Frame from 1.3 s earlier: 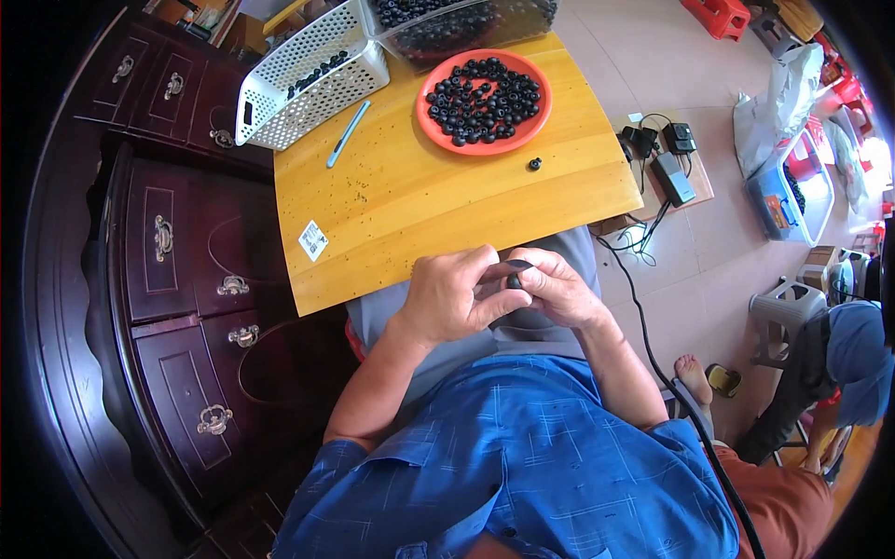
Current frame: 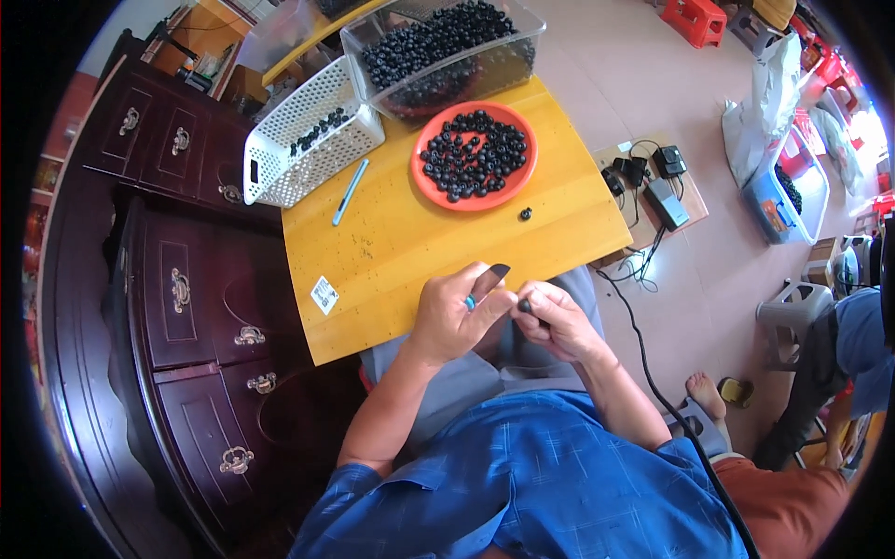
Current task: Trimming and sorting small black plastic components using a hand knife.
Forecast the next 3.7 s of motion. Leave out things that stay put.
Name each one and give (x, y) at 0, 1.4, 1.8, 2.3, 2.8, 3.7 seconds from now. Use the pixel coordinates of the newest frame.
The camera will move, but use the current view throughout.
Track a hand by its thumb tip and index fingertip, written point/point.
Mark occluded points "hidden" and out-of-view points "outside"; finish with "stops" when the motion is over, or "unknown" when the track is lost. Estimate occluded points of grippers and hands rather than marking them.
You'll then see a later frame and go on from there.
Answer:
small knife with teal handle: (482, 286) (502, 328) (476, 342) (476, 345) (466, 335) (491, 339)
handful of small black plastic components: (529, 309) (531, 343) (521, 351) (519, 353) (525, 346) hidden
small black plastic component: (526, 214) hidden hidden (495, 328) (499, 322) hidden
left hand: (517, 296)/(496, 286) (516, 333)/(515, 312) (498, 341)/(497, 323) (495, 336)/(492, 322) (496, 335)/(479, 329) (520, 358)/(483, 348)
right hand: (533, 291)/(516, 311) (524, 311)/(516, 326) (506, 320)/(504, 338) (503, 316)/(498, 334) (508, 314)/(500, 328) (507, 336)/(509, 349)

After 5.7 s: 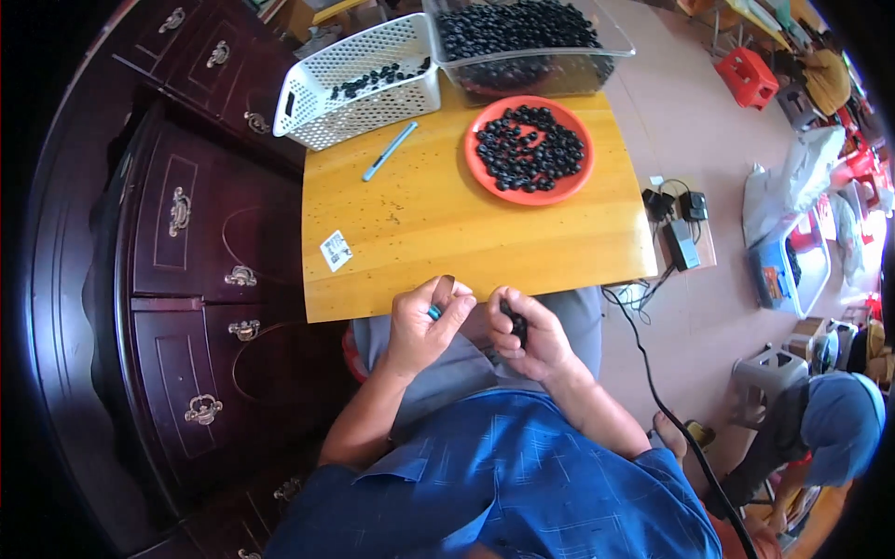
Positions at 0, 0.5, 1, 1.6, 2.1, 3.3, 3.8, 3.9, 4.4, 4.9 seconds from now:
small knife with teal handle: (441, 298) (394, 293) (394, 299) (399, 302) (397, 286) (477, 186) (476, 188) (476, 186) (492, 196) (510, 197)
handful of small black plastic components: (515, 321) (431, 225) (369, 69) hidden hidden hidden hidden hidden hidden hidden
left hand: (467, 297)/(455, 309) (420, 289)/(418, 293) (416, 295)/(414, 296) (422, 297)/(420, 301) (421, 289)/(419, 291) (497, 203)/(491, 194) (499, 208)/(491, 192) (497, 208)/(488, 191) (513, 213)/(495, 201) (522, 210)/(502, 204)
right hand: (517, 288)/(500, 313) (433, 192)/(409, 210) (358, 75)/(361, 72) (390, 87)/(388, 84) (555, 114)/(557, 100) (506, 175)/(529, 146) (506, 177)/(523, 155) (509, 175)/(523, 153) (518, 183)/(524, 171) (527, 185)/(532, 171)

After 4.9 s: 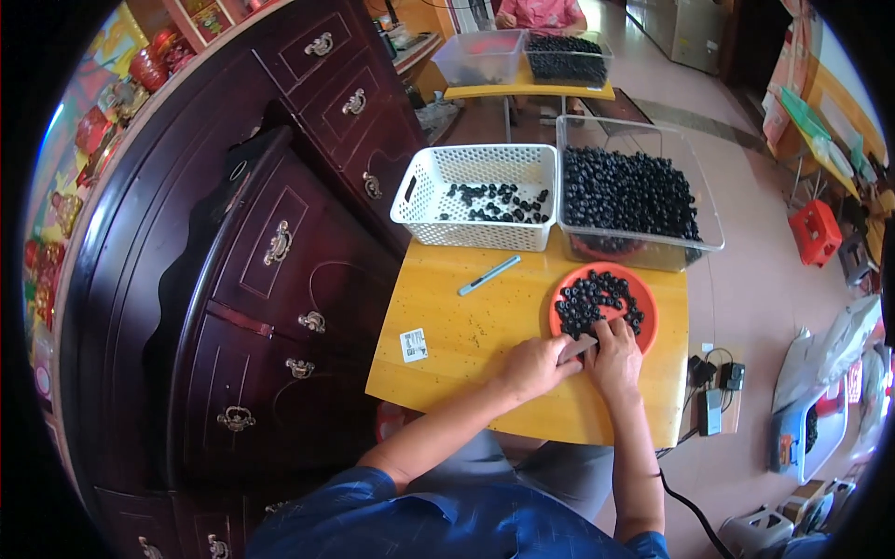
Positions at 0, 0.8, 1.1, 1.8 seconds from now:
small knife with teal handle: (572, 351) (571, 351) (570, 347) (537, 377)
handful of small black plastic components: (606, 324) (602, 319) (602, 307) hidden
left hand: (578, 365)/(564, 354) (583, 367)/(567, 355) (583, 366)/(567, 354) (552, 397)/(546, 376)
right hand: (590, 342)/(598, 331) (587, 325)/(596, 330) (584, 305)/(597, 316) (644, 350)/(645, 368)

